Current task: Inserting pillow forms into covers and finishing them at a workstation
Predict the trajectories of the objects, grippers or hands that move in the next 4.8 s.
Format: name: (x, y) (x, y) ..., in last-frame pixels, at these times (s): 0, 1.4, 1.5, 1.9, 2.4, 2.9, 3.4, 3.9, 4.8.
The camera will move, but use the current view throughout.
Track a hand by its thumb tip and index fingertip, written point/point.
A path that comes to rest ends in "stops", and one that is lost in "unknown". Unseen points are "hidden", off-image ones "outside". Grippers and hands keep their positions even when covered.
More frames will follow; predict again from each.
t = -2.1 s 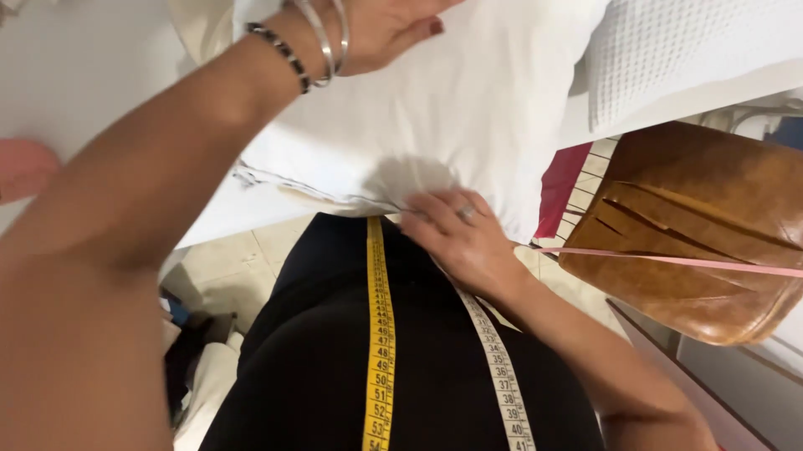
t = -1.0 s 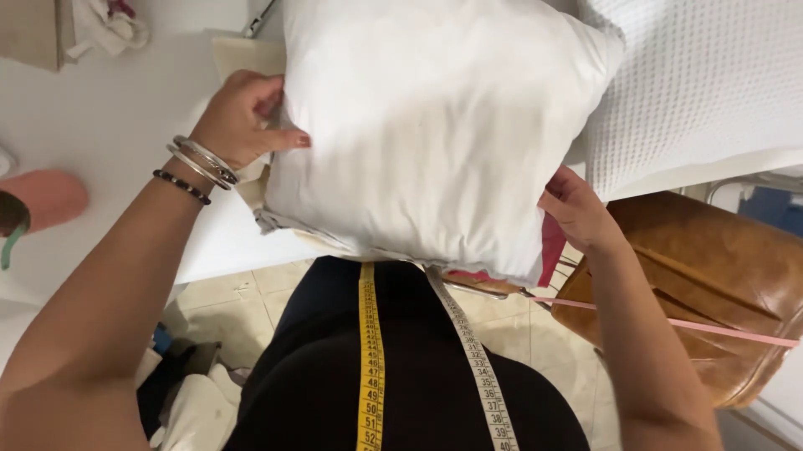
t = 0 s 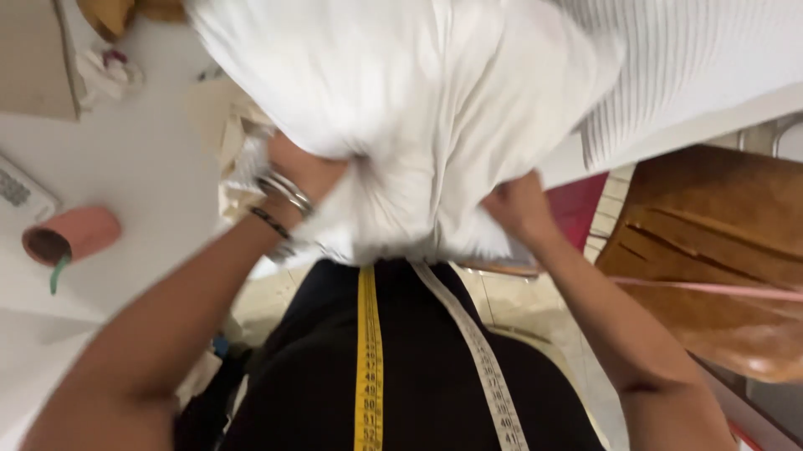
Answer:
white pillow with black-dash patterned side: (408, 106) (372, 141) (370, 131) (390, 144) (380, 129) (385, 139) (371, 135) (383, 146) (397, 162)
left hand: (363, 159)/(334, 139) (405, 154)/(422, 125) (404, 154)/(421, 127) (392, 162)/(413, 129) (409, 195)/(437, 164) (411, 184)/(434, 159) (290, 59)/(270, 48) (350, 90)/(320, 74) (394, 44)/(356, 23)
right hand: (495, 184)/(510, 152) (438, 121)/(450, 71) (447, 123)/(459, 71) (582, 94)/(617, 45) (476, 51)/(492, 37) (492, 81)/(533, 54) (366, 131)/(349, 59) (393, 158)/(396, 101) (389, 160)/(418, 115)

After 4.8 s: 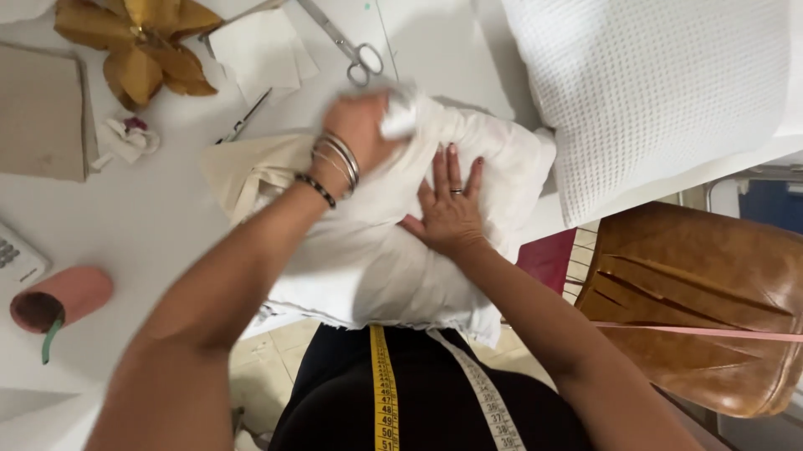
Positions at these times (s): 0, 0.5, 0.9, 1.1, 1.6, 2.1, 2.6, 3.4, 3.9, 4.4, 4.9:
white pillow with black-dash patterned side: (408, 219) (405, 201) (411, 208) (412, 198) (402, 198) (411, 199) (420, 209) (423, 165) (398, 160) (442, 196) (425, 179)
left hand: (410, 121)/(377, 102) (309, 129)/(296, 133) (318, 250)/(310, 256) (368, 246)/(352, 242) (294, 223)/(268, 234) (341, 268)/(324, 254) (272, 271)/(248, 260) (406, 242)/(401, 196) (408, 240)/(405, 197) (433, 248)/(444, 202) (433, 243)/(457, 210)
right hand: (398, 216)/(425, 178) (418, 217)/(432, 163) (481, 299)/(482, 271) (457, 277)/(464, 262) (498, 247)/(516, 239) (465, 279)/(465, 270) (535, 292)/(542, 278) (467, 239)/(470, 202) (437, 252)/(449, 210) (548, 308)/(558, 280) (445, 278)/(457, 246)

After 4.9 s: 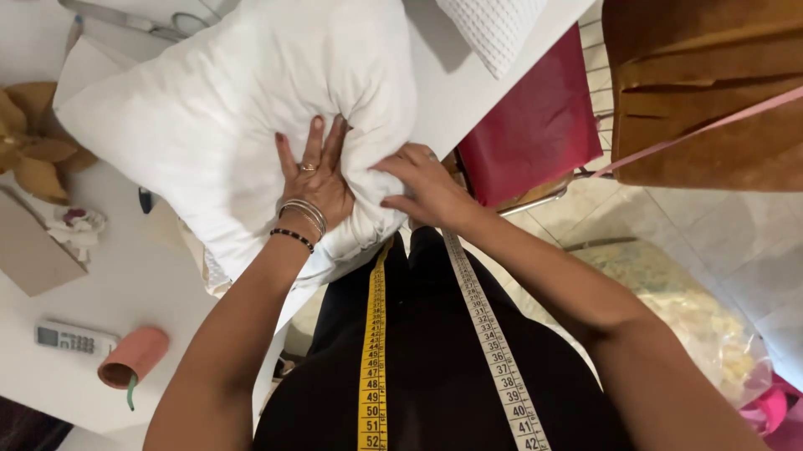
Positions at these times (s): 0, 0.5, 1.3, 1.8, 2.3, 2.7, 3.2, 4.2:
white pillow with black-dash patterned side: (270, 125) (295, 130) (278, 175) (233, 242) (230, 219) (249, 199) (270, 187) (286, 180)
left hand: (354, 175)/(358, 127) (368, 176)/(359, 125) (287, 242)/(237, 158) (201, 329)/(213, 304) (248, 330)/(261, 310) (292, 303)/(288, 294) (230, 331)/(223, 312) (205, 214)/(234, 231)
right hand: (386, 203)/(378, 166) (536, 218)/(539, 204) (379, 234)/(353, 180) (234, 306)/(152, 277) (215, 5)/(219, 22) (154, 199)/(60, 118) (359, 32)/(344, 37) (378, 216)/(388, 200)

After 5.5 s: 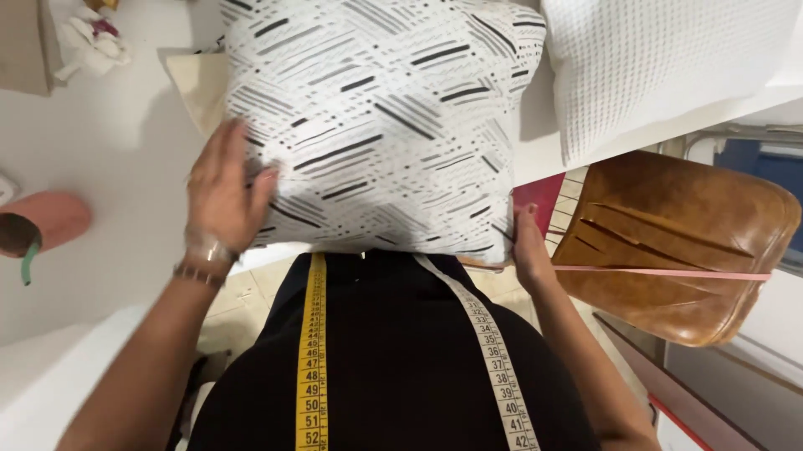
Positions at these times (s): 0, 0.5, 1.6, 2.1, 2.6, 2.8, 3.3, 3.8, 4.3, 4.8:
white pillow with black-dash patterned side: (376, 119) (405, 105) (397, 112) (502, 7) (433, 2) (433, 2) (433, 2) (433, 2) (433, 2) hidden
cream and white waffle pillow cover: (201, 88) (201, 88) (201, 88) (201, 88) (336, 146) (339, 138) (368, 159) (422, 316) outside outside
left hand: (279, 176)/(254, 128) (303, 171)/(289, 169) (279, 231)/(278, 209) (334, 81)/(318, 67) (385, 158)/(384, 157) (402, 153)/(403, 151) (415, 182)/(402, 204) (460, 289)/(438, 310) outside outside
right hand: (516, 204)/(494, 213) (476, 201)/(478, 190) (487, 141)/(520, 101) (619, 48)/(663, 16) (461, 181)/(466, 180) (413, 221)/(428, 210) (436, 237)/(449, 200) (452, 401)/(445, 394) outside outside

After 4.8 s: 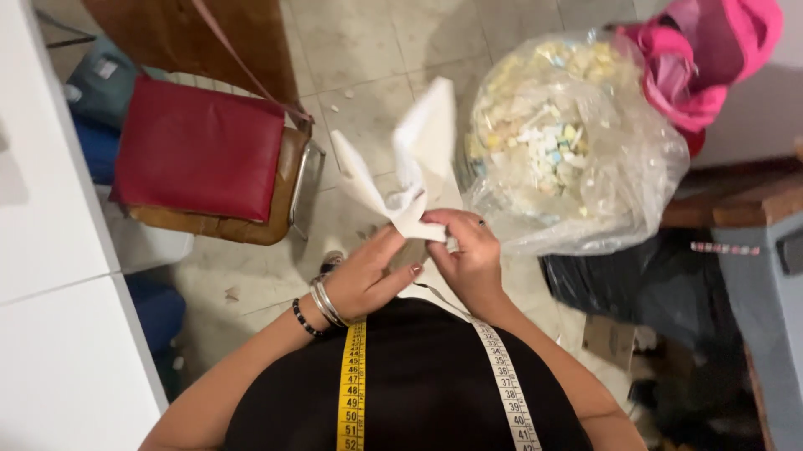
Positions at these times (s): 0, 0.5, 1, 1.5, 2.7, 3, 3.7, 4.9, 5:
cream and white waffle pillow cover: (408, 188) (422, 248) (441, 309) (549, 350) outside outside outside outside outside
left hand: (414, 261)/(421, 218) (399, 233)/(417, 225) (420, 346)/(412, 336) (564, 355)/(534, 362) outside outside outside outside outside
right hand: (428, 230)/(427, 220) (448, 266)/(453, 257) (472, 299)/(501, 274) outside outside outside outside outside outside

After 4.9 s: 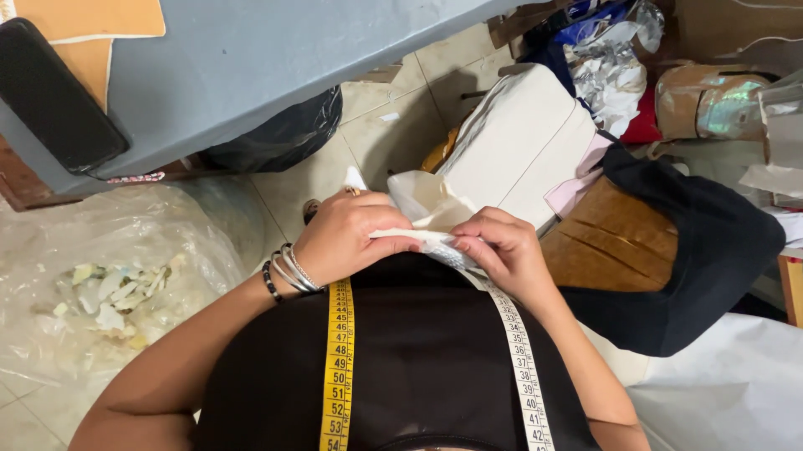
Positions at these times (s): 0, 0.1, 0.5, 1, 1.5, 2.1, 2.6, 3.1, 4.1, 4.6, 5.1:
cream and white waffle pillow cover: (427, 225) (431, 224) (433, 199) (422, 234) (407, 242) (404, 226) (404, 230) (406, 233) (458, 213) (455, 182) (407, 98)
left hand: (416, 240)/(411, 232) (415, 225)/(411, 216) (417, 205)/(427, 192) (409, 206)/(413, 216) (405, 225)/(400, 219) (397, 261)/(405, 243) (400, 273)/(401, 240) (360, 183)/(380, 156) (429, 224)/(443, 202) (415, 184)/(426, 161) (385, 149)/(400, 124)
right hand: (454, 242)/(452, 236) (458, 233)/(451, 235) (454, 217)/(445, 216) (445, 241)/(434, 244) (423, 271)/(425, 275) (422, 273)/(415, 261) (425, 282)/(421, 277) (435, 281)/(433, 275) (481, 269)/(443, 216) (467, 209)/(462, 177) (459, 133)/(465, 131)

